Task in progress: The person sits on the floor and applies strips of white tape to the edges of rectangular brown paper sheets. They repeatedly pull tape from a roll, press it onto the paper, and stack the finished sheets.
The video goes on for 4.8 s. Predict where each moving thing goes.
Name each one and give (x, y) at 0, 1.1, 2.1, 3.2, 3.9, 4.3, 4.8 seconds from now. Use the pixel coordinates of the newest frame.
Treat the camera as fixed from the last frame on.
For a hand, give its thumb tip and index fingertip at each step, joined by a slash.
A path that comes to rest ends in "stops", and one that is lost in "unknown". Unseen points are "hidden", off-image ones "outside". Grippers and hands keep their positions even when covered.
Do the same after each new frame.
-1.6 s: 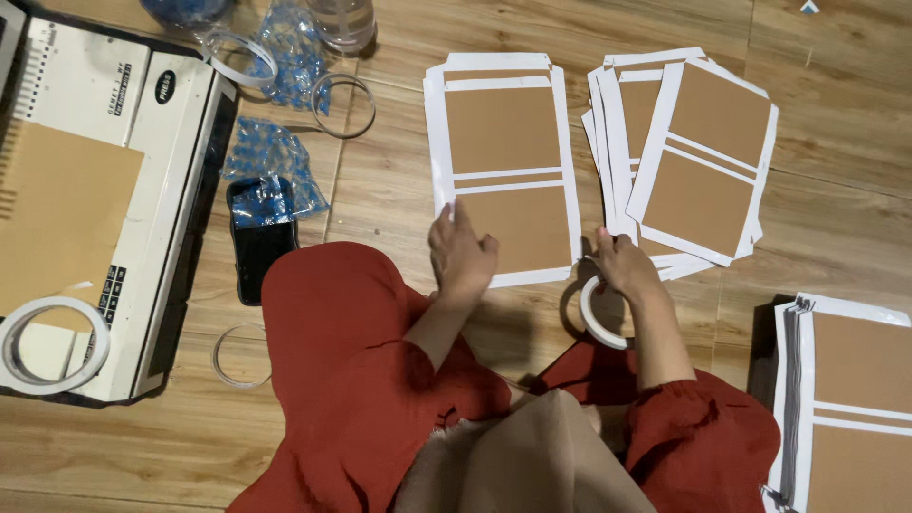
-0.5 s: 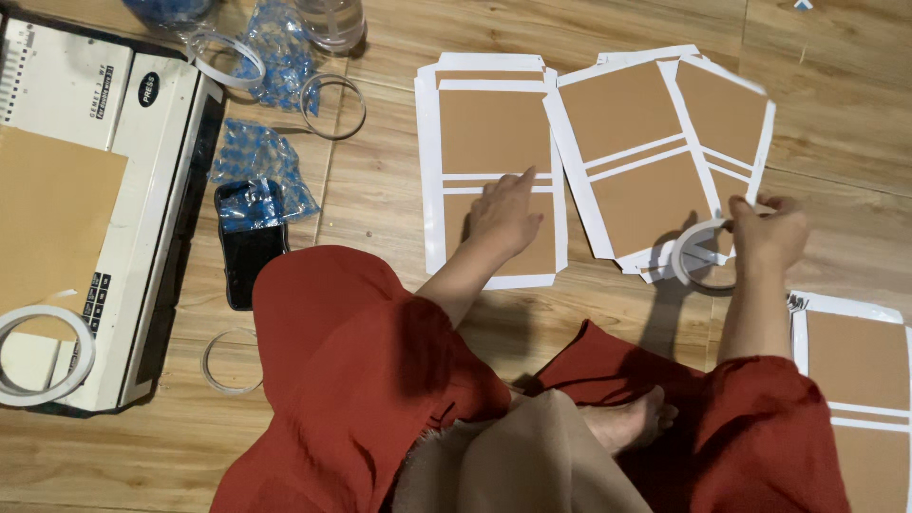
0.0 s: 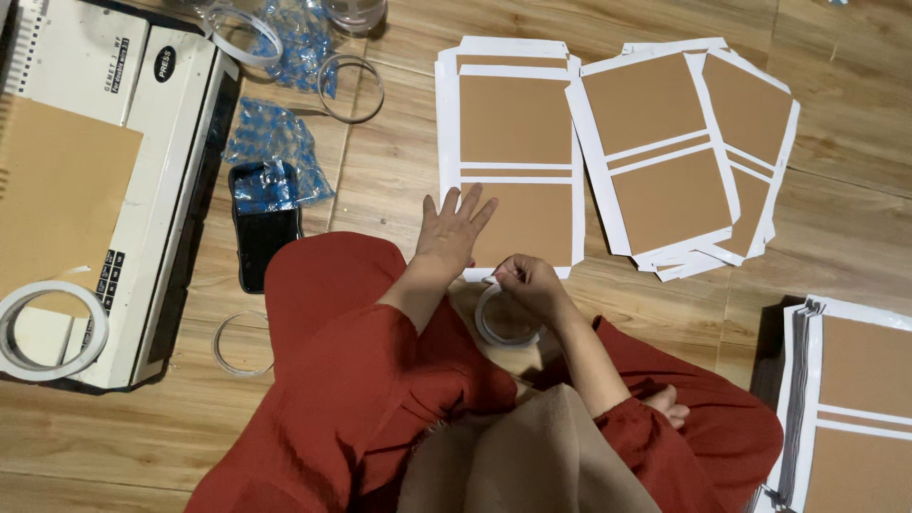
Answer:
white tape roll: (509, 315) (532, 300) (597, 301) (596, 308) (555, 302) (628, 253) (745, 233)
brown sheet with white border: (514, 172) (514, 172) (514, 172) (516, 167) (518, 168) (587, 137) (711, 116)
left hand: (469, 263)/(490, 202) (476, 247)/(494, 196) (467, 236)/(492, 198) (485, 229)/(449, 194) (486, 206)/(471, 178) (545, 181)/(550, 124) (509, 202)/(510, 155)
right hand: (501, 277)/(502, 279) (501, 269)/(512, 248) (576, 265)/(577, 266) (581, 220)/(605, 228) (558, 231)/(586, 226) (630, 183)/(636, 198) (758, 146)/(785, 170)

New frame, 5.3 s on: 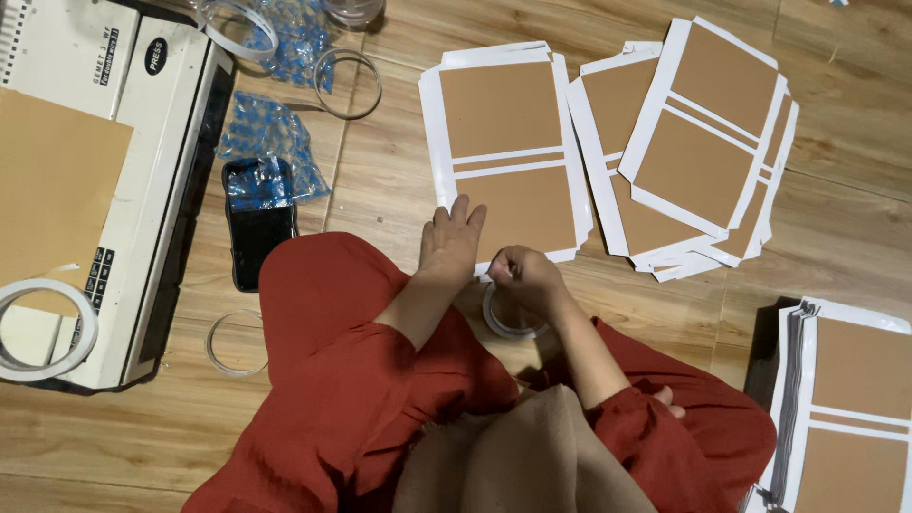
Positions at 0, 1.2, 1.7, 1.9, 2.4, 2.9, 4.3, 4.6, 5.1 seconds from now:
white tape roll: (514, 308) (592, 278) (607, 283) (607, 283) (598, 300) (603, 299) (753, 230) (542, 278) (490, 299)
brown sheet with white border: (507, 162) (507, 162) (507, 162) (507, 162) (507, 162) (507, 162) (683, 121) stops
left hand: (457, 247)/(481, 208) (472, 253)/(479, 235) (471, 242)/(478, 234) (472, 243)/(479, 233) (551, 272)/(552, 260) (526, 256)/(515, 211) (510, 207)/(519, 164) (476, 241)/(480, 188) (443, 240)/(464, 211)
right hand: (494, 272)/(498, 274) (556, 268)/(563, 262) (574, 259)/(578, 255) (577, 256)/(580, 255) (575, 269)/(573, 256) (589, 211)/(601, 239) (775, 142)/(786, 174) (535, 253)/(530, 248) (471, 262)/(474, 265)

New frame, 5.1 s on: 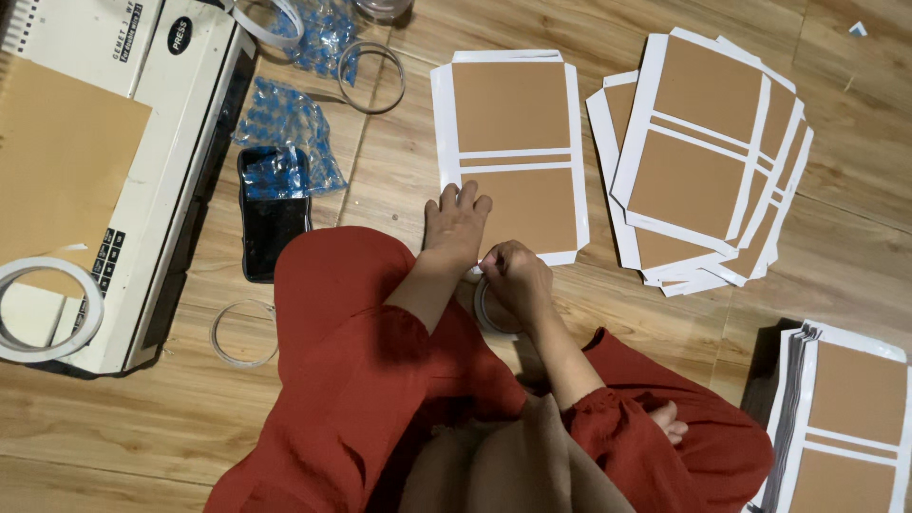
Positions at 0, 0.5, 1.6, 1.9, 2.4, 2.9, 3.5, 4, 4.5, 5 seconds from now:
white tape roll: (503, 304) (502, 305) (601, 287) (600, 295) (629, 293) (621, 303) (613, 323) (619, 311) (461, 197) (283, 154)
brown sheet with white border: (513, 160) (513, 160) (513, 160) (513, 160) (496, 175) (497, 176) (501, 180) (498, 178) (498, 178) (491, 174)
left hand: (459, 242)/(482, 214) (478, 254)/(478, 214) (463, 233)/(482, 211) (555, 271)/(563, 260) (545, 297)/(551, 269) (546, 297)/(557, 263) (548, 288)/(569, 262) (605, 288)/(590, 265) (453, 172)/(462, 148) (354, 145)/(344, 117)
right hand: (486, 266)/(489, 268) (485, 262)/(489, 267) (578, 258)/(581, 255) (582, 259)/(583, 255) (575, 266)/(576, 256) (584, 266)/(577, 263) (621, 268)/(624, 271) (632, 218)/(610, 243) (585, 173)/(548, 172) (484, 132)/(499, 92)

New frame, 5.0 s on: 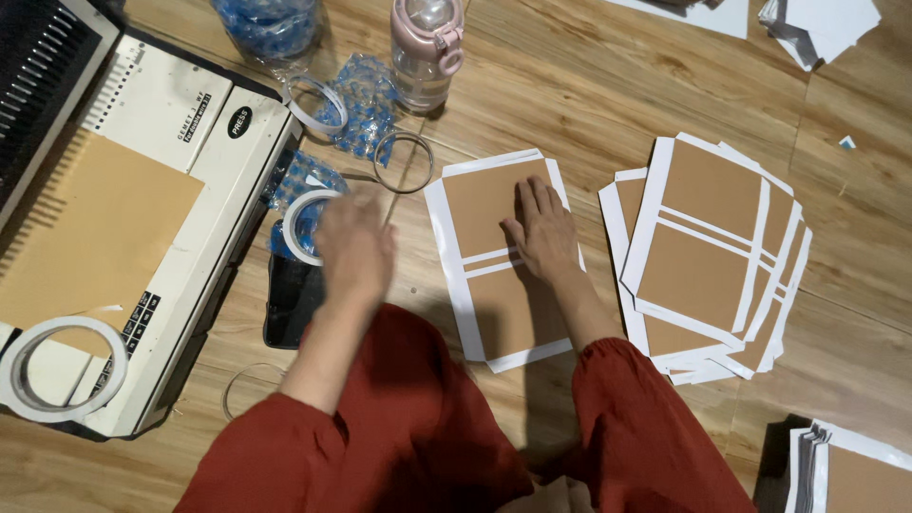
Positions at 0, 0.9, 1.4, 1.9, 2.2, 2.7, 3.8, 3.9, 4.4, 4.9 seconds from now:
brown sheet with white border: (510, 258) (505, 270) (512, 274) (699, 267) (700, 274) (615, 232) (604, 222) (594, 259) (586, 288) (584, 294)
fanned pile of brown sheets: (707, 261) (707, 261) (707, 261) (707, 261) (707, 261) (605, 205) (589, 154) stops
left hand: (386, 228)/(379, 201) (486, 288)/(452, 248) (469, 275)/(438, 251) (484, 272)/(467, 248) (537, 292)/(523, 279) (617, 317)/(585, 305) (484, 277)/(489, 285) (476, 271)/(479, 284) (503, 309)/(485, 290) (496, 309)/(481, 299)
right hand: (506, 219)/(523, 183) (559, 264)/(578, 266) (559, 271)/(568, 277) (776, 275)/(804, 271) (770, 283)/(801, 305) (658, 215)/(688, 193) (618, 307)/(617, 297) (622, 344)/(617, 332) (510, 363)/(517, 357) (498, 357)/(505, 357)

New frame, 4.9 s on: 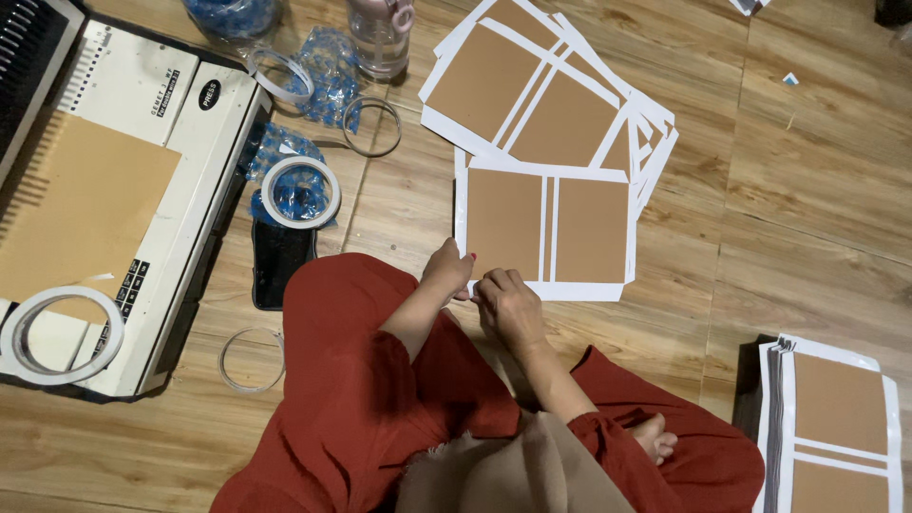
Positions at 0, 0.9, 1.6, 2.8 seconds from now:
brown sheet with white border: (549, 229) (550, 227) (547, 223) (557, 255)
left hand: (469, 253)/(456, 249) (478, 255)/(464, 253) (468, 249)/(461, 245) (530, 297)/(527, 296)
right hand: (475, 297)/(482, 296) (479, 292)/(485, 294) (542, 291)/(541, 290) (557, 315)/(555, 311)

